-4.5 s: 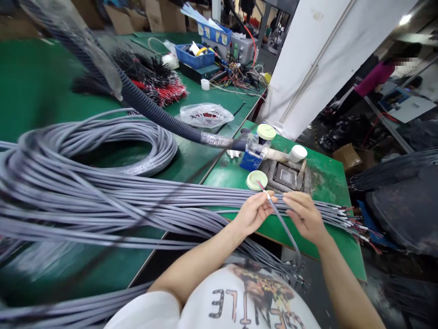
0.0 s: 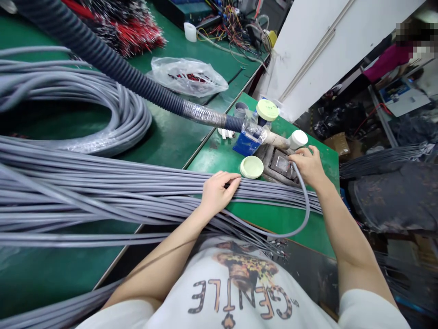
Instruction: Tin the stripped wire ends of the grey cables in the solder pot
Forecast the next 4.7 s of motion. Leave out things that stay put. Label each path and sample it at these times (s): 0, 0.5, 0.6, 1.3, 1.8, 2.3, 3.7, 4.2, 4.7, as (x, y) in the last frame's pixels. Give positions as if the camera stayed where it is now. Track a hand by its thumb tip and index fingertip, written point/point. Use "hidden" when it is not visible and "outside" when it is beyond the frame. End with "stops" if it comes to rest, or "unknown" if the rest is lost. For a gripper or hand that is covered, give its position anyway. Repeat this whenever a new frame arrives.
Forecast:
grey cable with stripped wire ends: (301, 228) (312, 245) (298, 251) (293, 261) (296, 279) (293, 279) (302, 239) (296, 234) (296, 231)
left hand: (239, 180)/(242, 179) (260, 191)/(264, 193) (275, 199)/(281, 206) (288, 224)/(294, 225) (299, 248)/(299, 254) (279, 235)/(276, 229) (283, 212)/(283, 213) (271, 209)/(273, 210) (270, 209)/(273, 209)
right hand: (292, 162)/(288, 160) (298, 195)/(290, 189) (287, 214)/(277, 210) (290, 244)/(281, 239) (285, 246)/(280, 241) (282, 256)/(278, 249) (298, 196)/(297, 201) (291, 166)/(291, 170) (289, 166)/(289, 169)

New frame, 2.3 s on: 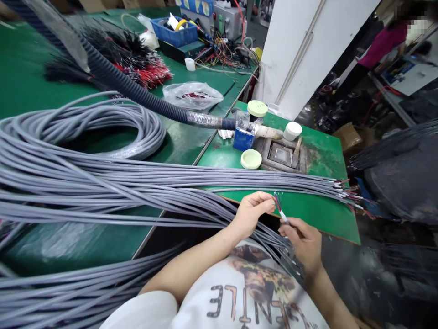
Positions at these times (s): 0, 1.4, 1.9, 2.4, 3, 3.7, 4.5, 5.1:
grey cable with stripped wire ends: (297, 247) (301, 209) (303, 216) (303, 215) (299, 203) (308, 209) hidden hidden
left hand: (275, 202)/(273, 201) (279, 188)/(281, 190) (271, 189)/(273, 191) (270, 189)/(273, 190) (270, 189)/(273, 191) (271, 192)/(273, 192) (280, 200)/(283, 194) (290, 208)/(291, 211)
right hand: (285, 228)/(281, 223) (292, 172)/(292, 177) (289, 154)/(290, 158) (287, 155)/(289, 158) (290, 155)/(289, 165) (303, 175)/(297, 186) (359, 254)/(359, 252) (375, 212)/(361, 206)

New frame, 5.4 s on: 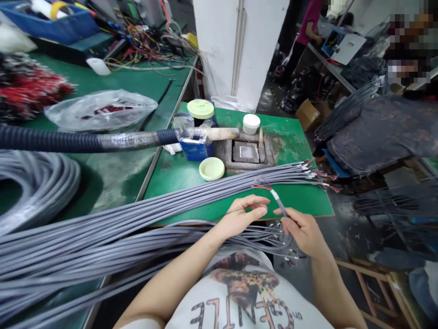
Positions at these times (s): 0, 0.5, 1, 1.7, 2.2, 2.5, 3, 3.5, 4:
grey cable with stripped wire ends: (283, 210) (273, 221) (272, 224) (272, 214) (268, 210) (267, 208) (262, 200) (257, 199) (264, 224)
left hand: (266, 211)/(270, 204) (256, 199)/(257, 200) (253, 192)/(253, 196) (255, 198)/(255, 208) (253, 205)/(250, 205) (252, 205)/(249, 203) (247, 187)/(245, 188) (246, 185)/(243, 183) (245, 186)/(241, 183)
right hand: (286, 220)/(277, 214) (273, 222)/(265, 221) (270, 221)/(262, 221) (267, 216)/(258, 216) (266, 212)/(259, 216) (265, 209)/(259, 214) (261, 201)/(256, 207) (257, 200)/(251, 202) (257, 194)/(252, 199)

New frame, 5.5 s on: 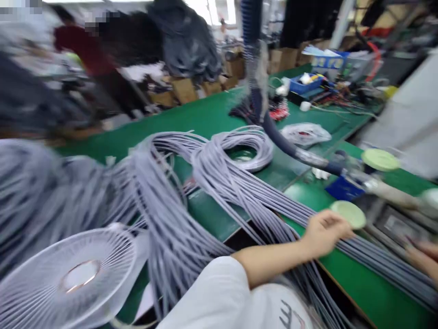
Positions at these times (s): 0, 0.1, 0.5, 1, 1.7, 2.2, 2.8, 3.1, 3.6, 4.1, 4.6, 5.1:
grey cable with stripped wire ends: hidden hidden outside outside outside outside (353, 309) (376, 324) outside outside outside outside
left hand: (359, 234)/(354, 237) (349, 231)/(344, 233) (345, 243)/(347, 246) (345, 242)/(347, 247) (345, 243)/(346, 247) (345, 243)/(347, 247) (350, 247)/(349, 245) (348, 244)/(348, 244) (344, 244)/(346, 246) (345, 244)/(346, 247) (350, 244)/(350, 245) (397, 260)/(396, 259)

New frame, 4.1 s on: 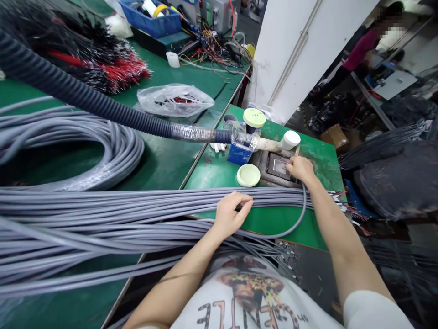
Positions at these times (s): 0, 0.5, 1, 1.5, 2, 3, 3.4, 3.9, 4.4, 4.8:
grey cable with stripped wire ends: (296, 226) (303, 236) (298, 246) (282, 205) (296, 242) (286, 247) (282, 247) (277, 249) (280, 253) (318, 243)
left hand: (251, 203)/(252, 204) (253, 201)/(254, 200) (278, 197)/(278, 194) (276, 197)/(284, 203) (299, 218)/(299, 208) (287, 228)/(288, 227) (276, 220)/(279, 219) (270, 215)/(275, 218) (261, 208)/(266, 214) (270, 210)/(278, 207)
right hand: (290, 166)/(291, 166) (290, 173)/(294, 178) (278, 196)/(279, 199) (282, 211)/(282, 191) (289, 201)/(287, 193) (280, 201)/(280, 201) (286, 195)/(284, 197) (275, 208)/(264, 205) (269, 218)/(259, 213) (287, 195)/(281, 186)

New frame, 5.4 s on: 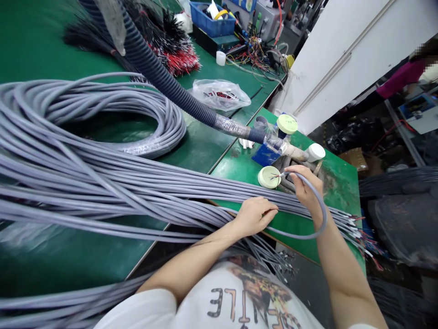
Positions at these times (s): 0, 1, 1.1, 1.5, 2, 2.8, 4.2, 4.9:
grey cable with stripped wire ends: (318, 234) (319, 230) (325, 231) (318, 225) (313, 220) (299, 261) (323, 247) (320, 242)
left hand: (277, 212)/(281, 213) (275, 211)/(279, 212) (275, 211)/(278, 211) (276, 211)/(278, 211) (275, 211)/(278, 211) (296, 215)/(295, 231) (273, 205)/(275, 203) (273, 204)/(275, 202)
right hand: (293, 176)/(286, 171) (296, 172)/(290, 168) (307, 173)/(302, 168) (321, 171)/(316, 168) (316, 170)/(312, 167) (298, 250)/(287, 250) (315, 192)/(316, 202) (310, 190)/(314, 200)

